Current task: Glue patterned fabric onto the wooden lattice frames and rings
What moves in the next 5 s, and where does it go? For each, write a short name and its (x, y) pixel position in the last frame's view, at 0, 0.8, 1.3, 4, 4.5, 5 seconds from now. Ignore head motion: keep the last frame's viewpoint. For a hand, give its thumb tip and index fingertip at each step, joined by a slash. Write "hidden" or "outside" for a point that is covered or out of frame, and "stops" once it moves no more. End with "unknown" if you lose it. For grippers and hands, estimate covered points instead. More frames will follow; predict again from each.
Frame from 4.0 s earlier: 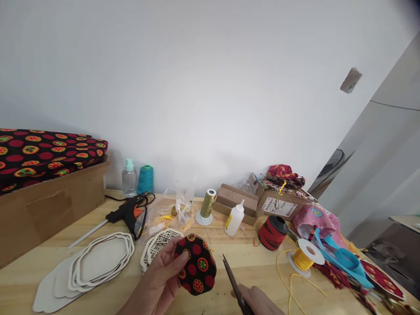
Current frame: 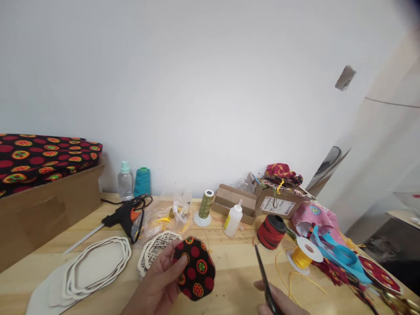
black patterned fabric-covered panel: (195, 268) (191, 265) (196, 271) hidden hidden (201, 284)

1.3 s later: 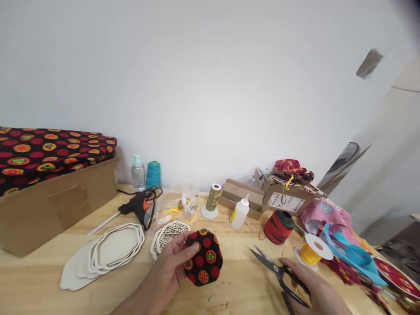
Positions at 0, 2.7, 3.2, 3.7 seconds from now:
black patterned fabric-covered panel: (203, 257) hidden hidden (207, 270)

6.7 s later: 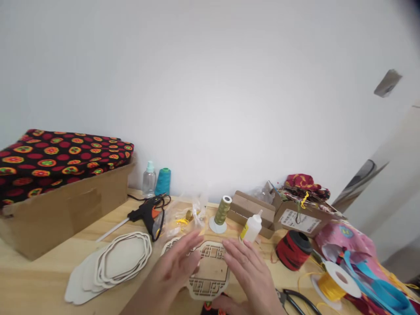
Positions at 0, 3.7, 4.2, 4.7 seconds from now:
white glue bottle with yellow label: (251, 229) (245, 234) (266, 219) (262, 230)
right hand: (217, 298)/(222, 254) (263, 231)/(244, 234) (278, 229)/(280, 219) (280, 227)/(272, 228)

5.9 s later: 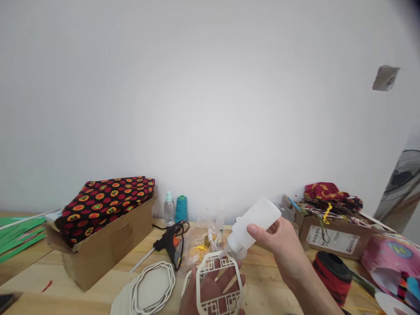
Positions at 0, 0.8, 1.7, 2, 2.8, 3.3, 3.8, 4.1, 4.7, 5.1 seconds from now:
wooden lattice frame: (219, 284) (219, 288) (221, 291) (220, 285) (221, 288) (219, 284) (223, 288) (219, 282) (227, 288) (230, 291)
white glue bottle with yellow label: (255, 224) (261, 220) (255, 231) (265, 222) (277, 260) (271, 262) (275, 265) (275, 261) (281, 255) (281, 253)
left hand: (205, 266)/(228, 256) (203, 259)/(228, 260) (205, 262)/(228, 263) (204, 255)/(225, 259) (207, 265)/(224, 268) (203, 260)/(221, 266) (207, 260)/(221, 277) (203, 261)/(221, 265) (214, 261)/(226, 271) (216, 266)/(234, 269)
right hand: (247, 224)/(247, 220) (250, 223)/(252, 220) (240, 233)/(245, 227) (258, 226)/(262, 213) (280, 255)/(275, 242) (281, 255)/(268, 247) (284, 255)/(268, 247) (276, 257)/(272, 254) (275, 256)/(277, 244) (277, 255)/(277, 244)

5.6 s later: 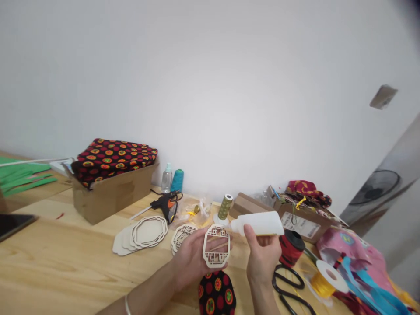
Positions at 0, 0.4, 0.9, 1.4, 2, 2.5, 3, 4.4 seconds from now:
wooden lattice frame: (217, 246) (217, 248) (212, 243) (213, 238) (218, 247) stops
white glue bottle with yellow label: (258, 224) (262, 227) (268, 230) (262, 228) stops
left hand: (209, 228)/(225, 231) (210, 227)/(225, 232) (205, 221)/(222, 228) (203, 222)/(218, 224) (210, 230)/(227, 232) (209, 229)/(228, 233) (211, 233)/(230, 235) (210, 233)/(229, 235)
right hand: (247, 224)/(259, 217) (249, 224)/(262, 222) (256, 222)/(269, 221) (249, 222)/(264, 216) (247, 225)/(261, 224) (249, 225)/(262, 223) (250, 224)/(262, 222) (246, 227)/(258, 225)

